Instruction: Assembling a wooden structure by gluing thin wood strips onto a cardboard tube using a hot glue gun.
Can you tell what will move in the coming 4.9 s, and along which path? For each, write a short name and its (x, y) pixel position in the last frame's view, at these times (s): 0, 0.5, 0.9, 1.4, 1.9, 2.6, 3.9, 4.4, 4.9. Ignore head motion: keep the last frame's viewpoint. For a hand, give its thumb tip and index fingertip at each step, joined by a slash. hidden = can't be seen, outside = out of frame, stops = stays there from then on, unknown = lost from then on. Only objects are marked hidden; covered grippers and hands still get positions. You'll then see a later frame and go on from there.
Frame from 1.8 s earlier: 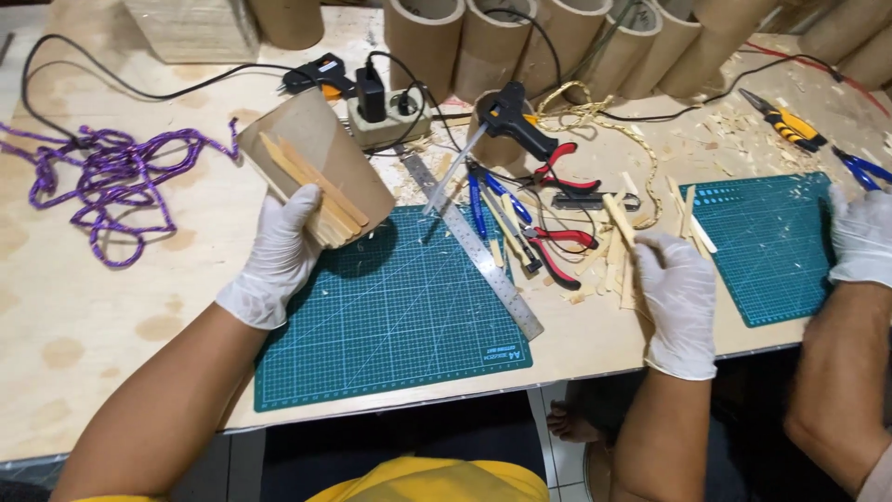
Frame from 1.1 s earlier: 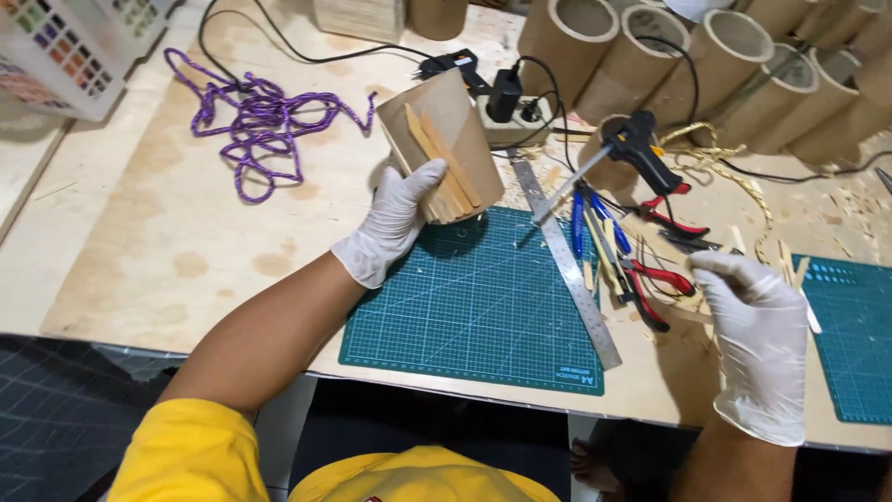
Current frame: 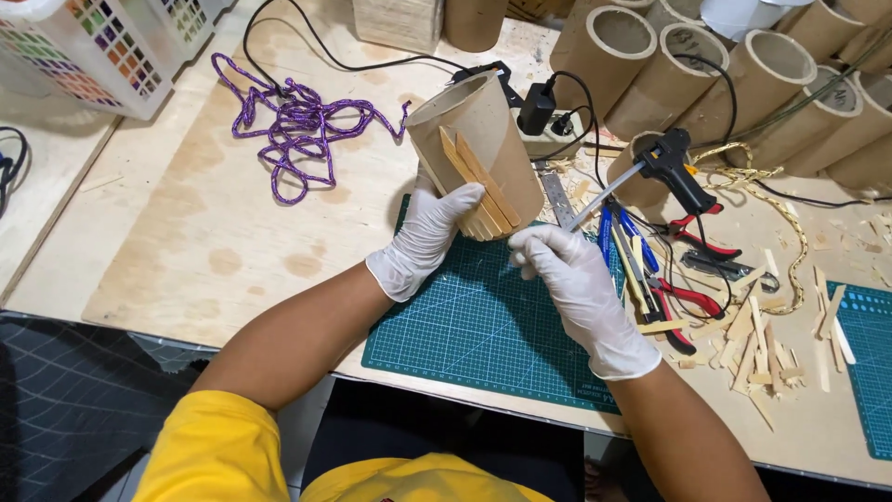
cardboard tube with glued wood strips: (475, 156) (424, 125) (402, 111) (395, 88) (469, 150) (512, 211) stops
left hand: (482, 183)/(448, 143) (424, 132)/(417, 120) (391, 123)/(396, 110) (365, 117)/(385, 85) (479, 177)/(468, 130) (484, 194)/(455, 100) unknown
right hand: (522, 241)/(510, 244) (632, 269)/(634, 293) (882, 266)/outside (809, 208)/(741, 147) (718, 225)/(706, 210) outside/(781, 159) outside (808, 145)/(814, 107) (709, 306)/(673, 224)

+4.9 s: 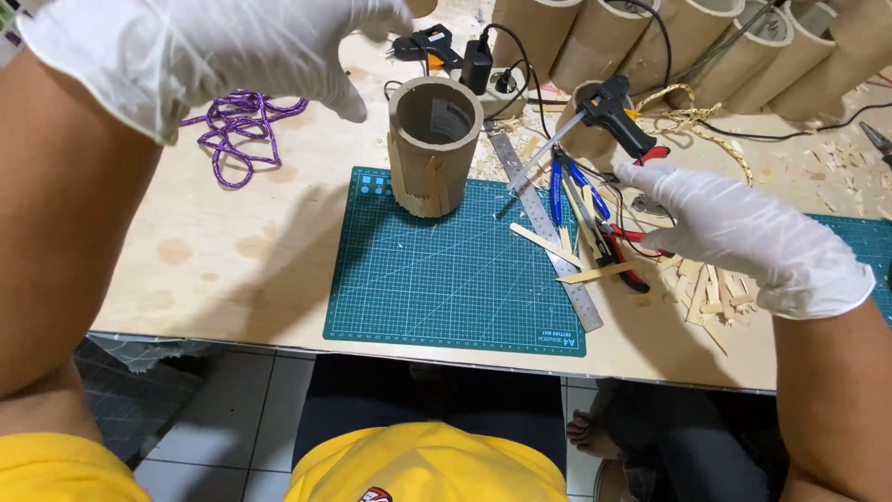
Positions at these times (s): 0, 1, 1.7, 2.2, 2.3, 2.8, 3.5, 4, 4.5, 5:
cardboard tube with glued wood strips: (432, 146) (432, 146) (432, 146) (432, 146) (432, 146) (424, 144) (418, 143) (438, 167) stops
large black hot glue gun: (610, 112) (610, 112) (610, 112) (610, 112) (610, 112) (614, 98) (538, 193) (549, 214) (544, 222) (538, 213)
left hand: (362, 115)/(407, 27) (562, 126)/(576, 36) (476, 129)/(475, 110) (326, 115)/(341, 69) (358, 170)/(321, 50) (435, 197)/(399, 102) (425, 164)/(417, 141) (443, 205)/(432, 156) (447, 206)/(427, 147) (450, 217)/(421, 141)
right hand: (647, 240)/(607, 165) (527, 152)/(516, 135) (659, 140)/(622, 157) (639, 160)/(632, 117) (612, 163)/(632, 110) (618, 143)/(617, 104) (522, 223)/(497, 198) (526, 250)/(529, 229) (522, 256)/(525, 246) (517, 251)/(516, 245)

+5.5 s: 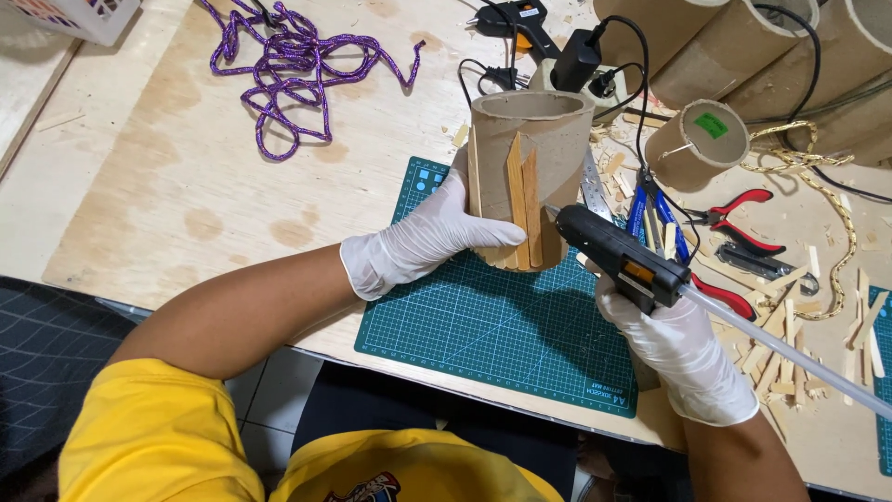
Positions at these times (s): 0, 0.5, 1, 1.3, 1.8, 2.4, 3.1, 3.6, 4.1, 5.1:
cardboard tube with glued wood strips: (527, 180) (539, 189) (540, 189) (540, 189) (540, 188) (538, 185) (538, 185) (533, 177) (507, 156) (502, 146)
large black hot glue gun: (623, 255) (636, 254) (635, 255) (635, 255) (633, 257) (635, 256) (638, 256) (619, 264) (667, 264) (622, 266)
left hand: (523, 244)/(497, 148) (530, 257)/(499, 141) (526, 259)/(496, 143) (526, 260)/(496, 145) (531, 260)/(496, 142) (528, 245)/(494, 138) (527, 246)/(492, 139) (529, 241)/(488, 128) (516, 209)/(487, 124) (508, 200)/(491, 131)
right hand: (587, 290)/(587, 284) (586, 288)/(589, 278) (585, 289)/(591, 274) (587, 288)/(593, 269) (591, 288)/(596, 262) (606, 294)/(607, 269) (605, 291)/(607, 281) (605, 300)/(610, 278) (651, 311)/(631, 268) (647, 279)/(619, 264)

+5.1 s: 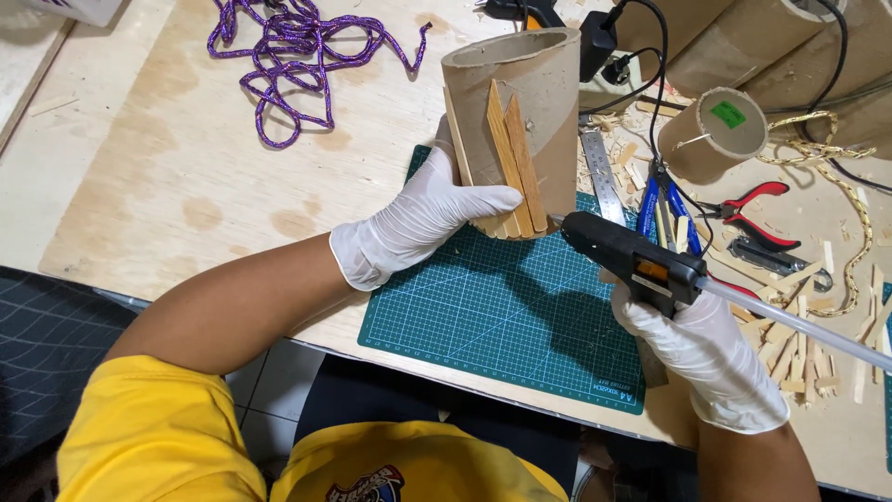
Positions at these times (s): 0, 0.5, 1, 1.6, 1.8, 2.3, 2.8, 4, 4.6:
cardboard tube with glued wood strips: (513, 134) (513, 133) (513, 133) (512, 132) (512, 133) (511, 134) (508, 131) (423, 45) (479, 99)
large black hot glue gun: (633, 259) (633, 259) (632, 261) (633, 260) (633, 260) (635, 258) (619, 265) (769, 133) (760, 139)
left hand: (518, 192)/(500, 118) (518, 192)/(498, 115) (517, 191)/(499, 118) (515, 194)/(500, 138) (515, 193)/(499, 137) (514, 192)/(500, 133) (516, 188)/(499, 123) (438, 87)/(420, 49) (485, 152)/(481, 90)
right hand: (657, 274)/(628, 258) (653, 270)/(638, 252) (656, 273)/(637, 257) (656, 271)/(644, 260) (653, 270)/(644, 260) (622, 298)/(625, 266) (610, 303)/(607, 283) (764, 168)/(780, 137) (612, 281)/(609, 259)

